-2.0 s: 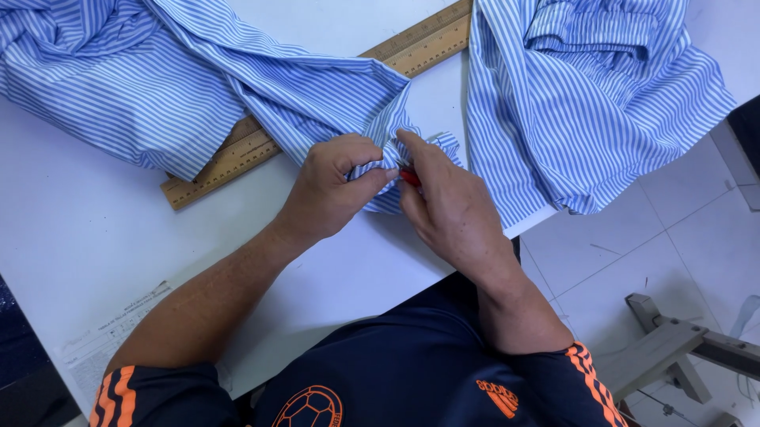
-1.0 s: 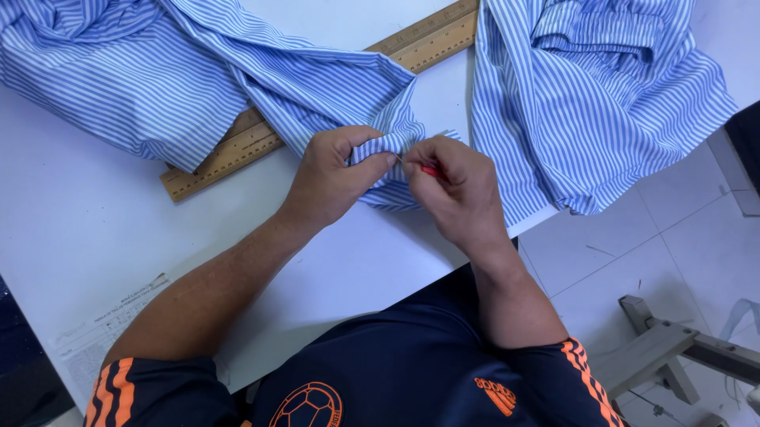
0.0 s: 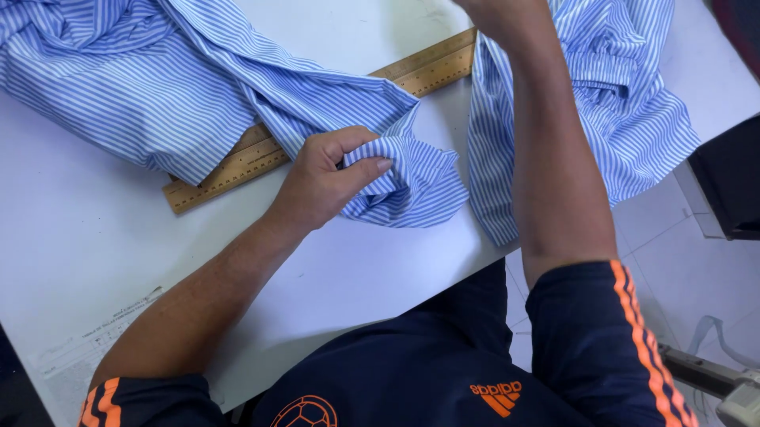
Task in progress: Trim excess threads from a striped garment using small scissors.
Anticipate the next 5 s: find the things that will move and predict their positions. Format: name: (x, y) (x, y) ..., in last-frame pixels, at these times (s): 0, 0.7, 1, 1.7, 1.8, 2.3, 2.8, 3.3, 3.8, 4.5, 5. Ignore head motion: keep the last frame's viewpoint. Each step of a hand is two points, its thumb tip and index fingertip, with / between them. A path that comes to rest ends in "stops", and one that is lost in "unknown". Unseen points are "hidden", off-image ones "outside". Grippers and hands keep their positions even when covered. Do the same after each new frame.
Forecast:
small red thread scissors: hidden (471, 148) (451, 182) (432, 192) (431, 192) (433, 191) (433, 191) (430, 189) (440, 194) stops
blue and white striped garment: (268, 101) (297, 103) (293, 102) (288, 102) (285, 102) (282, 105) (284, 105) (285, 103) (287, 105) stops
left hand: (390, 160)/(394, 165) (408, 184)/(414, 183) (408, 180)/(413, 179) (399, 174)/(404, 177) (398, 173)/(402, 176) (402, 173)/(406, 174) (400, 173)/(404, 172) (403, 177)/(405, 179) (403, 180)/(405, 185) (404, 178)/(409, 181) (400, 176)/(407, 179)
right hand: (446, 1)/outside (438, 154)/(437, 121) (434, 190)/(438, 181) (420, 200)/(417, 174) (421, 201)/(417, 176) (420, 199)/(418, 172) (418, 199)/(418, 174) (409, 203)/(415, 178) (418, 200)/(427, 165) (421, 198)/(426, 167) (424, 196)/(425, 167)

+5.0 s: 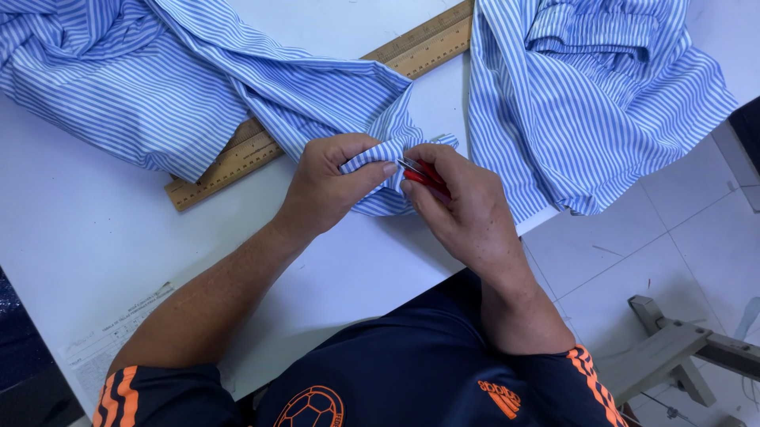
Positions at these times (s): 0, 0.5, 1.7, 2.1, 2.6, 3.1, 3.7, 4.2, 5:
small red thread scissors: (423, 176) (421, 173) (439, 178) (427, 172) (431, 140) (437, 104) (425, 181) (421, 179) (432, 165)
blue and white striped garment: (264, 93) (260, 93) (267, 93) (260, 92) (247, 90) (247, 97) (265, 94) (265, 93) (258, 97)
right hand: (406, 182)/(405, 151) (402, 184)/(407, 144) (413, 172)/(416, 164) (404, 163)/(401, 171) outside (418, 112)/(422, 111) (406, 182)/(407, 160) (406, 182)/(405, 157) (411, 169)/(411, 147)

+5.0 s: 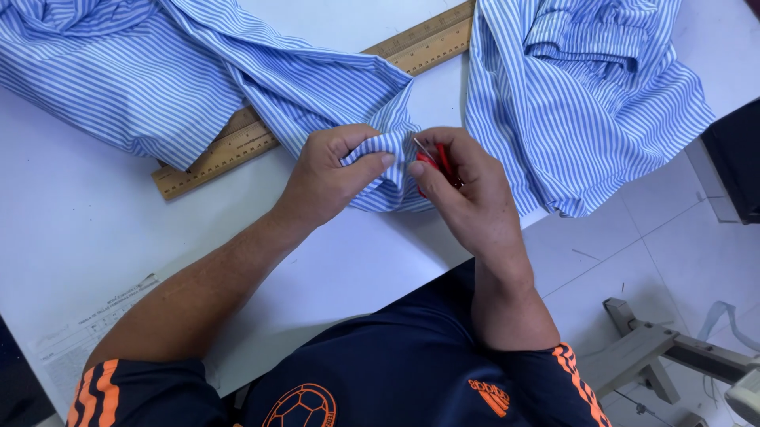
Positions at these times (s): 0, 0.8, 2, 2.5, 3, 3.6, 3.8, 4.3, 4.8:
left hand: (386, 154)/(390, 163) (389, 158)/(401, 158) (392, 148)/(399, 153) (391, 148)/(402, 151) (396, 160)/(402, 155) (394, 157)/(400, 157) (393, 158)/(397, 158) (390, 157)/(399, 158) (391, 154)/(404, 151)
right hand: (414, 163)/(414, 141) (410, 174)/(408, 150) (412, 170)/(416, 145) (410, 174)/(412, 146) (408, 170)/(412, 144) (408, 171)/(410, 145) (406, 171)/(410, 143) (412, 178)/(416, 148) (412, 174)/(414, 151)

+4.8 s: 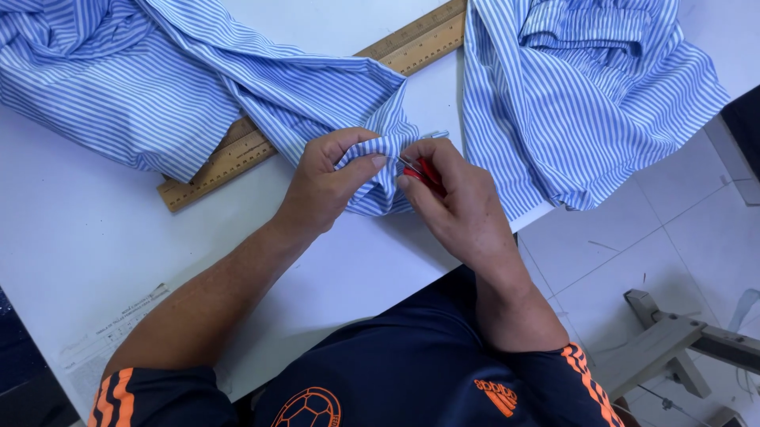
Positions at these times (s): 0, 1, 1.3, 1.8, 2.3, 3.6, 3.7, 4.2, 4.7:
small red thread scissors: (423, 174) (418, 169) (413, 162) (415, 163) (429, 138) (416, 172) stops
right hand: (404, 176)/(404, 153) (398, 172)/(403, 146) (394, 167)/(396, 140) (397, 171)/(400, 143) (409, 153)/(414, 100) (401, 174)/(399, 150) stops

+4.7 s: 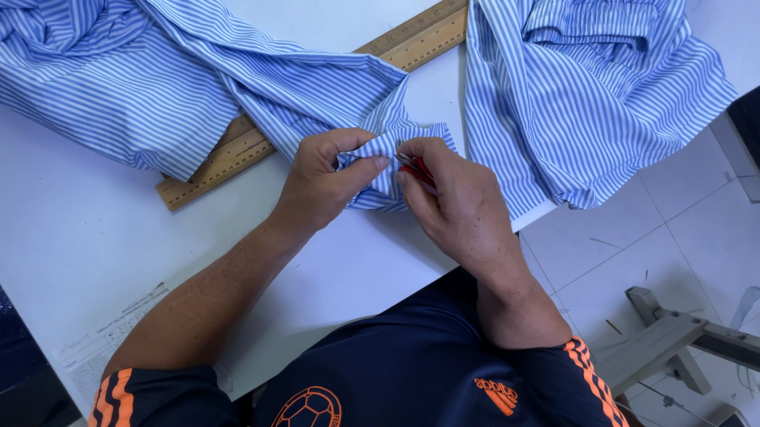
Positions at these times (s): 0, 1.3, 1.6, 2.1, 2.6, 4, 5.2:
small red thread scissors: (418, 172) (422, 171) (424, 167) (431, 138) (436, 133) (418, 170) (404, 173)
left hand: (380, 156)/(392, 150) (385, 160)/(392, 160) (383, 159)/(392, 161) (379, 169)/(384, 166) (385, 167)/(394, 163) (379, 159)/(385, 160) (382, 159)/(397, 157)
right hand: (403, 172)/(404, 149) (397, 179)/(399, 147) (404, 175)/(403, 142) (409, 158)/(413, 101) (412, 143)/(420, 84) (398, 176)/(404, 141) (403, 176)/(393, 113)

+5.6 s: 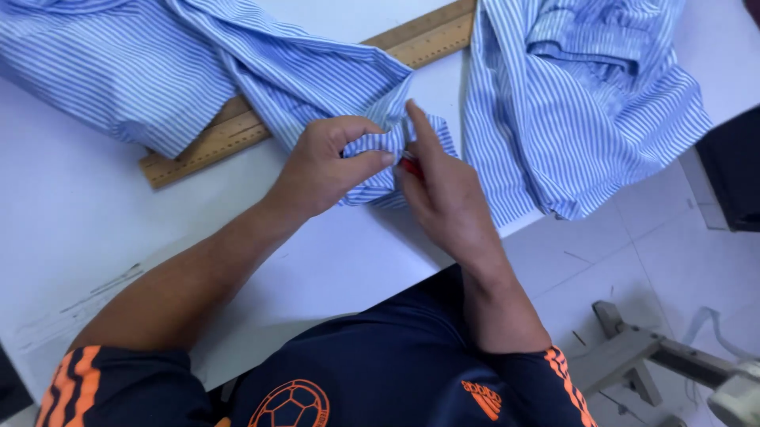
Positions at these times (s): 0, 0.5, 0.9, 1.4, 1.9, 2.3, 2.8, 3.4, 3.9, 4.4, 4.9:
small red thread scissors: (411, 165) (435, 184) (446, 157) (444, 154) (441, 117) (457, 104) (463, 114) (427, 167) (429, 168) (428, 165) (432, 173)
blue and white striped garment: (259, 74) (271, 72) (266, 73) (271, 64) (261, 72) (265, 62) (276, 52) (277, 57) (289, 58) (282, 59) (288, 65)
left hand: (395, 153)/(398, 148) (403, 174)/(415, 144) (394, 162)/(406, 134) (379, 152)/(403, 109) (373, 135)/(389, 119) (385, 138)/(382, 153) (386, 135)/(383, 140) (394, 151)/(380, 160) (401, 154)/(391, 161) (395, 150)/(389, 155) (406, 154)/(390, 165)
right hand: (400, 177)/(412, 105) (399, 162)/(397, 147) (412, 143)/(412, 148) (408, 142)/(406, 139) (399, 119)/(400, 125) (420, 106)/(413, 68) (440, 116)/(453, 96) (406, 169)/(412, 154) (412, 169)/(417, 151) (405, 164)/(412, 151) (440, 150)/(417, 146)

